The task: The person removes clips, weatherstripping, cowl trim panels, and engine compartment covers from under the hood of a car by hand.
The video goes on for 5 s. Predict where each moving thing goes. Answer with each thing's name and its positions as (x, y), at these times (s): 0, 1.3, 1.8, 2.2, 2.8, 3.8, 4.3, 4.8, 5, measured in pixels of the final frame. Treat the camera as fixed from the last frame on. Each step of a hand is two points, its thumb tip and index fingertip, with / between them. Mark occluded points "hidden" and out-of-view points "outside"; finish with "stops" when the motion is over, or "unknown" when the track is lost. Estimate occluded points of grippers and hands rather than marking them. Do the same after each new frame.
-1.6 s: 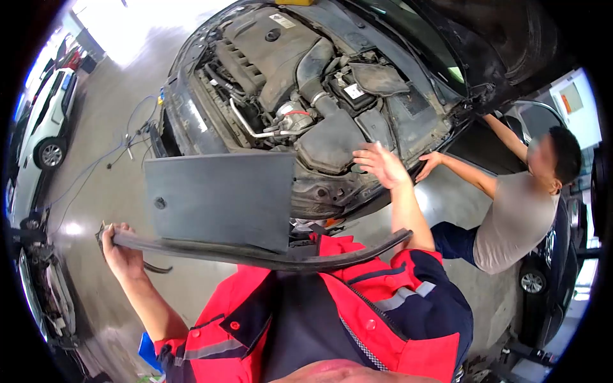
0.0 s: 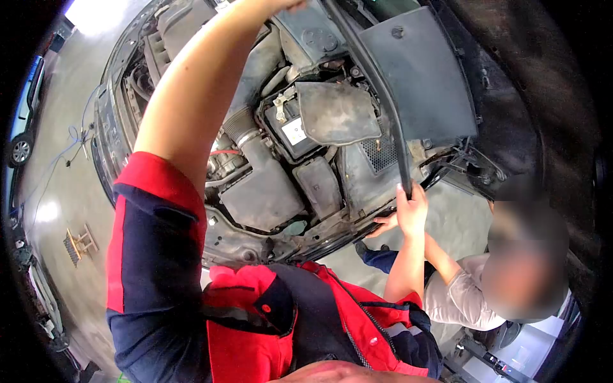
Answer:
dark plastic cowl panel with rubber weatherstrip: (417, 81) (384, 91) (384, 85) (371, 77) (352, 83) (347, 92) (352, 95) (376, 78) (351, 91)
dusty gray plastic battery cover: (337, 112) (319, 111) (298, 118) (276, 141) (280, 148) (277, 143) stops
left hand: outside (292, 114)/(284, 109) (270, 118)/(262, 107) (238, 129)/(243, 117) (250, 127)/(246, 120) (335, 120)/(329, 115) (330, 118)/(325, 108) (367, 112)/(361, 101) (337, 118)/(331, 112)
right hand: (400, 187)/(405, 179) (389, 152)/(405, 143) (372, 111)/(386, 107) (363, 106)/(374, 102) (338, 108)/(348, 103) (364, 87)/(375, 79) (368, 92)/(376, 88) (382, 90)/(378, 91) (370, 84)/(373, 81)

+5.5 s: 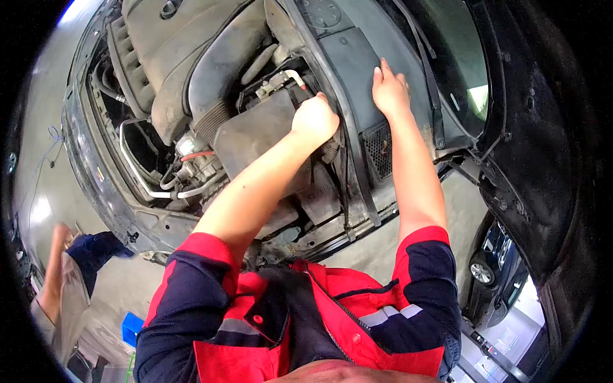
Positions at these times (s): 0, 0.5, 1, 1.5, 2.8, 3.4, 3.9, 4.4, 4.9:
dark plastic cowl panel with rubber weatherstrip: (356, 79) (356, 77) (354, 79) (357, 85) (365, 94) (372, 95) (365, 96) (358, 84) (356, 82)
left hand: (325, 111)/(322, 104) (325, 89)/(303, 67) (328, 91)/(308, 66) (333, 94)/(316, 87) (333, 122)/(323, 94) (341, 125)/(322, 91) (344, 127)/(323, 94) (332, 121)/(322, 97) (331, 123)/(322, 100)
right hand: (378, 71)/(384, 62) (376, 60)/(387, 50) (354, 53)/(370, 39) (350, 54)/(365, 37) (388, 97)/(393, 95) (401, 86)/(403, 92) (388, 91)/(395, 94) (385, 93)/(395, 89) (363, 64)/(380, 49)

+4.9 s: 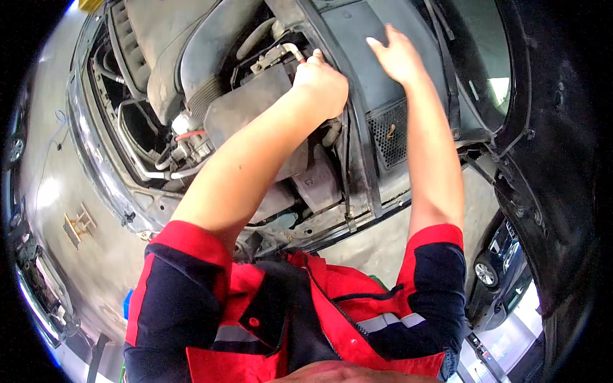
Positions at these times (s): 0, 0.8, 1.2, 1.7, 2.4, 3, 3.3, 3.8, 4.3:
dark plastic cowl panel with rubber weatherstrip: (362, 57) (369, 59) (381, 62) (382, 74) (374, 77) (370, 81) (372, 81) (371, 70) (361, 62)
left hand: (332, 102)/(323, 76) (335, 111)/(325, 73) (376, 77)/(369, 50) (368, 74)/(364, 41) (343, 50)/(327, 55) (355, 58)/(326, 69) (352, 62)/(324, 68) (351, 63)/(331, 65) (351, 62)/(329, 67)
right hand: (371, 39)/(391, 25) (406, 75)/(417, 75) (405, 77)/(413, 76) (413, 77)/(415, 78) (416, 73)/(414, 67) (405, 78)/(409, 71) (405, 80)/(409, 77) (376, 28)/(391, 15) (357, 18)/(368, 6)

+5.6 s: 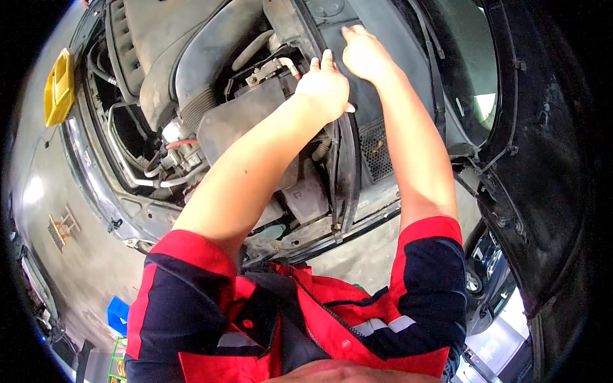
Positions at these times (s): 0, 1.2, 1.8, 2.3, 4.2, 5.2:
dark plastic cowl panel with rubber weatherstrip: (354, 81) (354, 80) (361, 80) (361, 86) (360, 67) (360, 67)
left hand: (347, 112)/(334, 64) (333, 110)/(343, 76) (353, 119)/(340, 79) (347, 108)/(335, 78) (274, 129)/(263, 104) (211, 187)/(212, 182)
right hand: (345, 44)/(346, 28) (330, 182)/(343, 183) (332, 134)/(352, 136) (329, 131)/(346, 129) (331, 199)/(348, 186) (356, 136)/(373, 125)

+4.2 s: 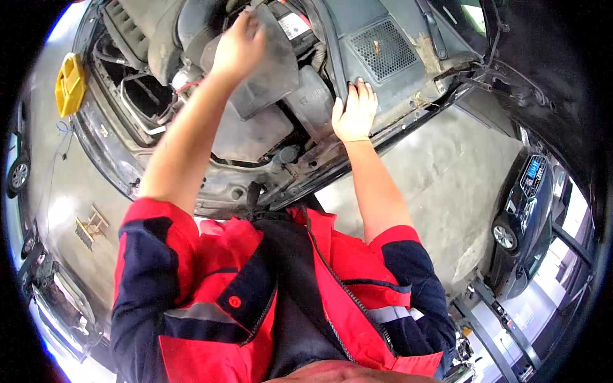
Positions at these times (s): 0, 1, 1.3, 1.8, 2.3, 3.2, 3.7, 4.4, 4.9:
dusty gray plastic battery cover: (255, 65) (239, 51) (239, 32) (257, 26) (263, 35) (294, 53) (295, 65) (266, 32) (262, 28)
left hand: (263, 28)/(252, 15) (213, 91)/(215, 91) (210, 63)/(216, 63) (254, 65)/(253, 70) (267, 75)/(270, 86) (230, 103)/(222, 96) (228, 115)/(217, 114) (245, 84)/(241, 75) (234, 54)/(237, 54)
right hand: (337, 99)/(351, 84) (348, 38)/(362, 28) (348, 37)/(363, 28) (347, 38)/(362, 29) (347, 39)/(362, 29) (353, 40)/(366, 30) (346, 37)/(365, 24) (348, 39)/(363, 29) (348, 38)/(363, 29)

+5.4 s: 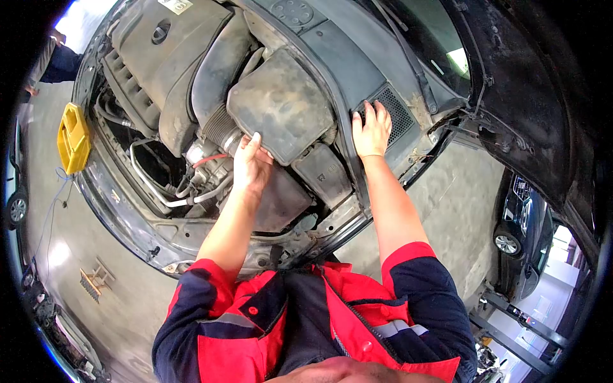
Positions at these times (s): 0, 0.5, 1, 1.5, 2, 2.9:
left hand: (256, 134)/(259, 127) (264, 125)/(267, 121) (272, 130)/(259, 139) (288, 145)/(273, 137) (298, 165)/(275, 139) (257, 271)/(249, 263)

